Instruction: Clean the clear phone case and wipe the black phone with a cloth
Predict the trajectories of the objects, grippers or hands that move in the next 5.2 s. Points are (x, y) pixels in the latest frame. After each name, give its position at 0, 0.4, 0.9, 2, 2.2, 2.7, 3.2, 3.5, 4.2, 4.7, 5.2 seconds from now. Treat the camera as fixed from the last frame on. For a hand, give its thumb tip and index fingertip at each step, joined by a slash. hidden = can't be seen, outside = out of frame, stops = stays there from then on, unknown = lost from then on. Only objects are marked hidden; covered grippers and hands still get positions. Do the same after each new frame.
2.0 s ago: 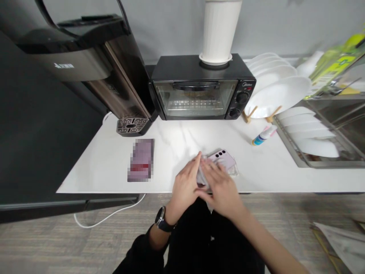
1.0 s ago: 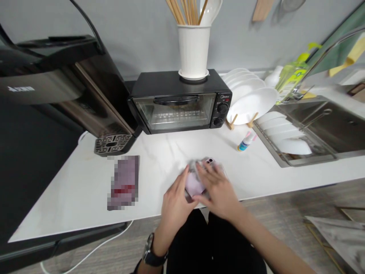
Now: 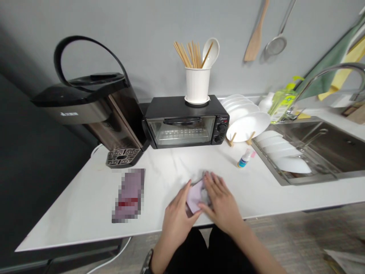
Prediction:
lilac phone with black screen: (201, 193) (206, 192) (203, 191) (206, 190) (206, 191) (206, 190) (207, 189) (206, 191) (208, 188) (209, 187) (209, 185)
gray cleaning cloth: (206, 190) (194, 201) (209, 185) (198, 203) (196, 210) (196, 212) (202, 206) (214, 189) (198, 205) (200, 207) (201, 203)
left hand: (193, 210)/(191, 182) (193, 210)/(191, 182) (197, 208)/(191, 180) (195, 208)/(190, 180) (194, 207)/(190, 181) (192, 207)/(190, 182) (196, 206)/(191, 182) (199, 206)/(192, 182) (199, 203)/(192, 181) (199, 204)/(193, 182) (196, 203)/(191, 182)
right hand: (200, 213)/(203, 184) (196, 224)/(196, 192) (196, 215)/(198, 186) (197, 225)/(199, 186) (197, 229)/(198, 189) (196, 241)/(196, 192) (198, 228)/(198, 188) (202, 221)/(205, 183) (199, 228)/(198, 189) (200, 220)/(198, 192) (197, 221)/(197, 191)

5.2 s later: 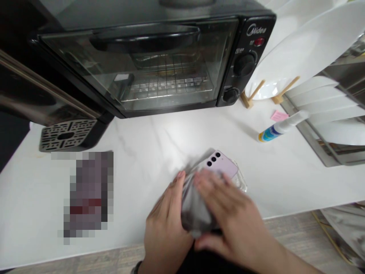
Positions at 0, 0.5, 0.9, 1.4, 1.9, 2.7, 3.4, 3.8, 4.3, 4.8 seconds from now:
lilac phone with black screen: (212, 175) (212, 181) (209, 181) (209, 180) (210, 178) (189, 180) (211, 185) (213, 187) (208, 192) (206, 193)
gray cleaning cloth: (198, 204) (203, 189) (191, 211) (191, 209) (195, 209) (231, 158) (204, 197) (200, 201) (216, 194) (214, 191)
left hand: (191, 203)/(182, 173) (199, 204)/(179, 172) (199, 202)/(179, 170) (195, 201)/(181, 173) (194, 201)/(181, 173) (170, 193)/(169, 198) (205, 208)/(188, 188) (203, 206)/(189, 188) (200, 207)/(189, 188) (203, 207)/(188, 189)
right hand: (192, 233)/(192, 187) (195, 220)/(195, 181) (195, 232)/(197, 182) (196, 224)/(197, 183) (190, 238)/(193, 184) (243, 182)/(234, 160) (203, 229)/(202, 187) (198, 255)/(202, 190) (196, 251)/(200, 194) (197, 246)/(202, 191)

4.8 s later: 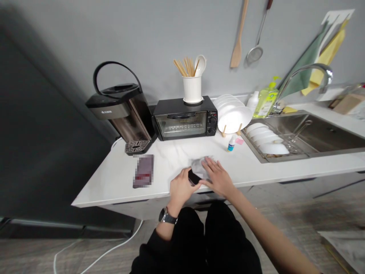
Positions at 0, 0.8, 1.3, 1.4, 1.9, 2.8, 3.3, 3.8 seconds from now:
gray cleaning cloth: (201, 167) (201, 169) (194, 179) (203, 164) (201, 168) (194, 182) (195, 177) (215, 162)
left hand: (198, 181)/(190, 172) (196, 181)/(190, 172) (198, 183)/(186, 166) (197, 184)/(186, 166) (197, 184)/(186, 165) (193, 184)/(187, 165) (197, 184)/(187, 164) (194, 176)/(186, 159)
right hand: (194, 191)/(196, 168) (198, 190)/(198, 167) (196, 194)/(194, 171) (197, 191)/(195, 167) (196, 196)/(195, 168) (196, 204)/(194, 171) (199, 186)/(195, 171) (220, 163)/(215, 158)

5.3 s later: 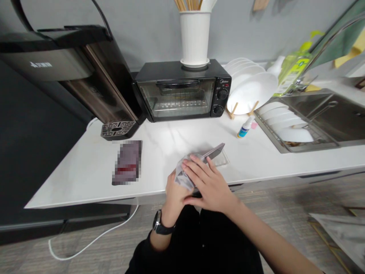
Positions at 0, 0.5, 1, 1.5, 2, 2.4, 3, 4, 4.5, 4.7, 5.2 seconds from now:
lilac phone with black screen: (207, 158) (206, 159) (205, 159) (204, 160) (204, 162) (206, 156) hidden (203, 158) (207, 149) (205, 144) (209, 148)
gray cleaning cloth: (186, 172) (215, 154) (210, 154) (181, 176) (201, 160) (183, 174) (182, 175) (203, 153) (207, 139) (189, 154) (184, 164)
right hand: (191, 187)/(193, 155) (200, 171)/(209, 144) (198, 175)/(203, 147) (192, 189)/(193, 155) (196, 171)/(206, 142) (192, 186)/(194, 152) (189, 186)/(191, 154) (197, 163)/(198, 152) (219, 134)/(210, 138) (206, 142)/(199, 142) (193, 158)/(197, 156)

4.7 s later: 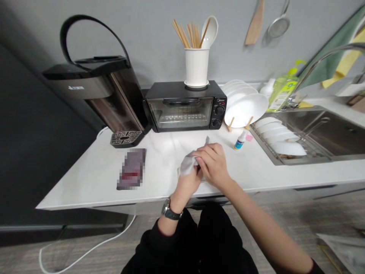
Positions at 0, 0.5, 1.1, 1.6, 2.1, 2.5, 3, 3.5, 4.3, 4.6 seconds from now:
lilac phone with black screen: (204, 155) (207, 158) (211, 163) (215, 162) (211, 159) (211, 156) (202, 166) stops
gray cleaning cloth: (188, 164) (183, 172) (205, 158) (212, 163) (213, 153) (225, 153) (211, 151) (218, 165) (219, 160) (219, 164)
right hand: (202, 153)/(197, 153) (191, 167)/(195, 166) (204, 168)/(204, 158) (206, 175)/(208, 159) (215, 166)/(207, 153) (222, 150)/(219, 154) (219, 150)/(213, 157) (215, 155)/(214, 164) (217, 155)/(213, 155) (213, 160)/(212, 165)

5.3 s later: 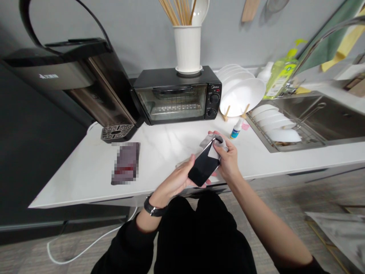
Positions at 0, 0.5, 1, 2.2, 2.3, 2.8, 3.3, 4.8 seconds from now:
lilac phone with black screen: (205, 163) (204, 147) (193, 159) (199, 163) (196, 168) (195, 166) (196, 166) (189, 151)
gray cleaning cloth: (214, 145) (220, 141) (222, 142) (192, 181) (199, 161) (199, 161) (200, 161) (190, 151)
left hand: (195, 151)/(209, 164) (193, 142)/(201, 149) (190, 167)/(193, 158) (195, 176)/(180, 149) (195, 176)/(179, 149) (195, 176)/(180, 148) (195, 176)/(181, 148) (186, 149)/(185, 148)
right hand: (212, 140)/(213, 133) (214, 138)/(212, 140) (217, 144)/(213, 141) (186, 198)/(187, 161) (186, 191)/(190, 158) (189, 194)/(190, 161) (191, 195)/(191, 162) (197, 149)/(199, 141)

